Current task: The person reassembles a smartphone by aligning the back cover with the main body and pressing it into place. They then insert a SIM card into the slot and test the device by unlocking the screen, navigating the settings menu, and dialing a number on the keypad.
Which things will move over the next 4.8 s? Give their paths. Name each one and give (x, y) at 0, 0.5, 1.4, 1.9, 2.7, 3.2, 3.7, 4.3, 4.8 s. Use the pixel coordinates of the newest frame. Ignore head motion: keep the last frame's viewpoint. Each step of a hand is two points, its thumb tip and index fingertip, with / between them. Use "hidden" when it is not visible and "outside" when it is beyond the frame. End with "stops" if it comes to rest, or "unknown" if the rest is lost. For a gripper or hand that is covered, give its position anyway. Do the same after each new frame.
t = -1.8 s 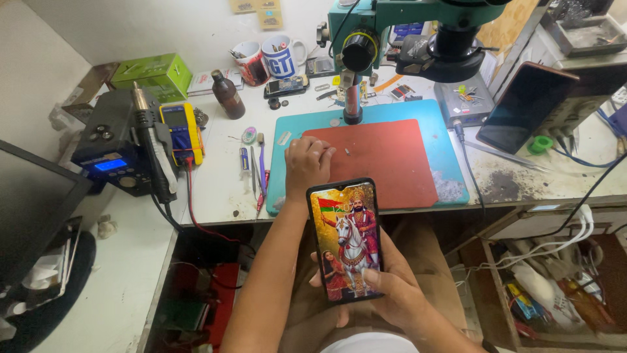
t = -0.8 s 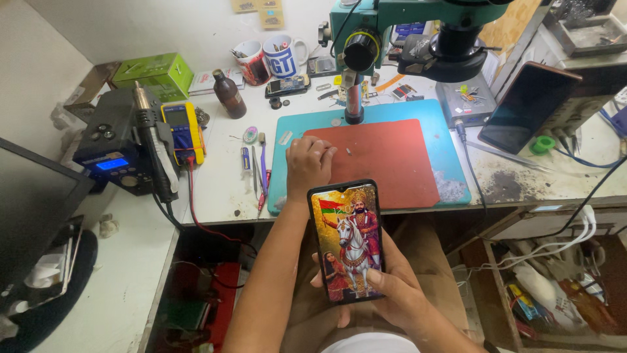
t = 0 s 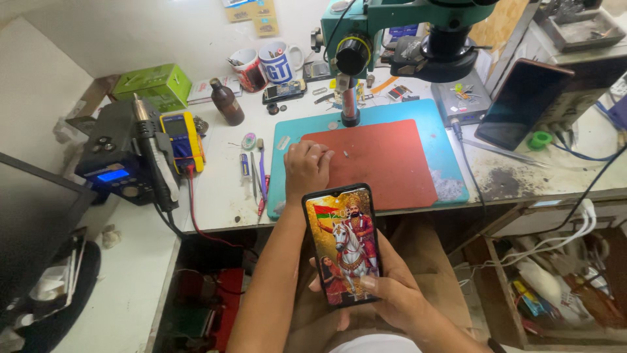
right hand: (367, 281)/(345, 222) (362, 283)/(340, 228) (362, 280)/(342, 228) (361, 283)/(341, 230) (350, 295)/(338, 228) (352, 293)/(339, 233) stops

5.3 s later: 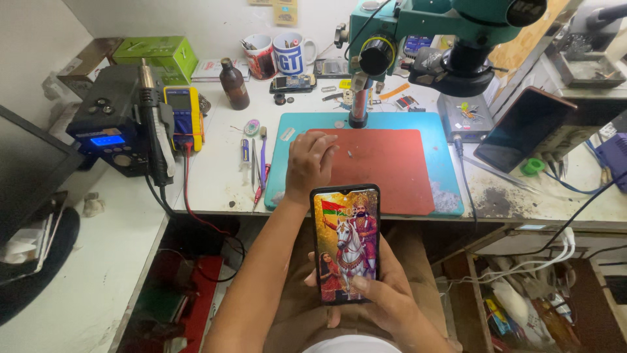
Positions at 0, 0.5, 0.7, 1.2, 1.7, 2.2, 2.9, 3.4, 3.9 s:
black smartphone with lit screen: (346, 245) (352, 235) (349, 237) (336, 241) (331, 238) (346, 250) (343, 245) stops
left hand: (335, 147)/(334, 139) (300, 229)/(341, 218) (312, 228)/(352, 228) (291, 219)/(352, 210) (285, 219)/(347, 210) (311, 228)/(366, 220) (307, 222)/(361, 217) (302, 220)/(354, 214) (303, 225)/(352, 219)
right hand: (359, 278)/(347, 226) (390, 253)/(381, 211) (375, 256)/(381, 207) (393, 266)/(388, 225) (346, 314)/(334, 276) (389, 258)/(398, 205) (388, 281)/(385, 241) (366, 291)/(355, 268) (343, 301)/(336, 278)

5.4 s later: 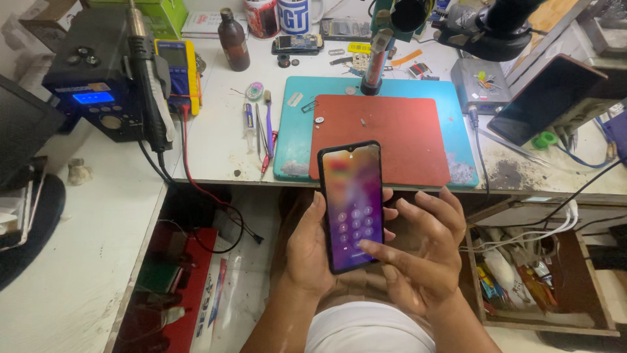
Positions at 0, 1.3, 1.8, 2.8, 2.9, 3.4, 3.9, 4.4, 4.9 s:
right hand: (382, 263)/(370, 243) (380, 262)/(363, 240) (398, 270)/(380, 251) (429, 253)/(438, 251) (426, 250)/(438, 248) (423, 247)/(425, 241) (422, 245)/(425, 241) (420, 245)/(418, 234) (396, 261)/(382, 235)

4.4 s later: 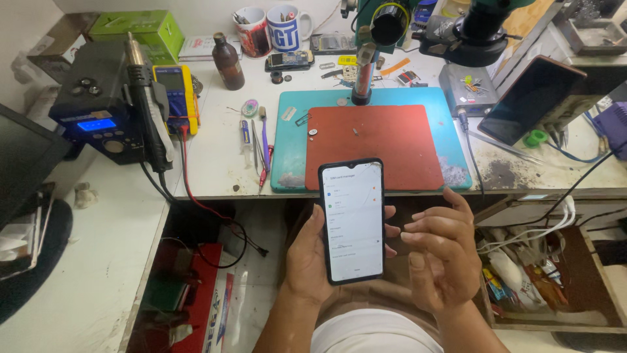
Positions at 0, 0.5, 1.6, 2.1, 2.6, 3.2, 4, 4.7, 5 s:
right hand: (412, 247)/(410, 237) (390, 264)/(376, 239) (400, 262)/(388, 245) (390, 262)/(375, 241) (387, 253)/(373, 227) (404, 256)/(392, 234) (377, 263)/(362, 238) (399, 260)/(383, 240) (391, 257)/(378, 237)

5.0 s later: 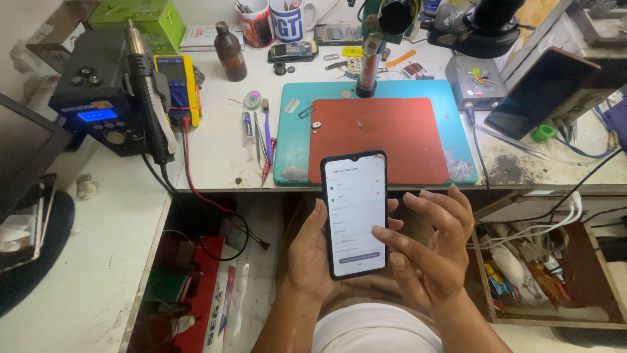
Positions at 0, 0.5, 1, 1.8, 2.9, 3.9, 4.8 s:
black smartphone with lit screen: (355, 215) (355, 214) (354, 214) (354, 213) (355, 213) (355, 213) (371, 219)
left hand: (315, 198)/(370, 185) (315, 198)/(369, 182) (314, 195)/(370, 183) (314, 196)/(369, 183) (317, 196)/(372, 183) (317, 196)/(372, 183) (336, 204)/(372, 190)
right hand: (393, 250)/(380, 229) (389, 251)/(376, 228) (389, 253)/(375, 230) (394, 248)/(380, 230) (394, 258)/(381, 237) (399, 250)/(387, 233) (361, 260)/(361, 208)

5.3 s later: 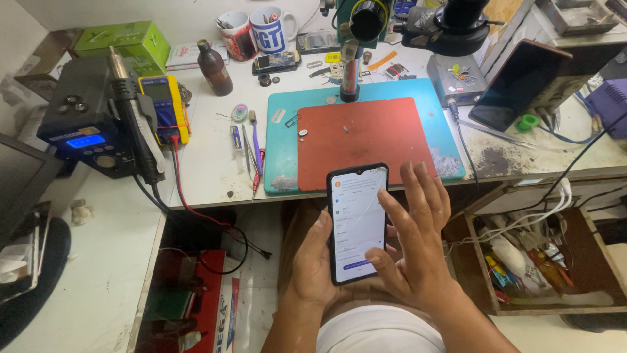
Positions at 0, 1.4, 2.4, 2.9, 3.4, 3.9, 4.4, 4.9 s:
black smartphone with lit screen: (358, 225) (351, 224) (334, 221) (341, 223) (358, 223) (362, 226) (374, 230) (360, 225)
left hand: (321, 211)/(368, 197) (313, 208)/(365, 194) (295, 209)/(346, 187) (300, 210)/(351, 191) (323, 207)/(366, 194) (327, 210)/(371, 196) (343, 217)/(373, 197) (324, 208)/(373, 197)
right hand: (366, 251)/(384, 191) (375, 242)/(400, 186) (382, 241)/(392, 198) (371, 250)/(388, 205) (360, 259)/(380, 215) (377, 250)/(398, 212) (358, 263)/(374, 226) (390, 254)/(404, 222)

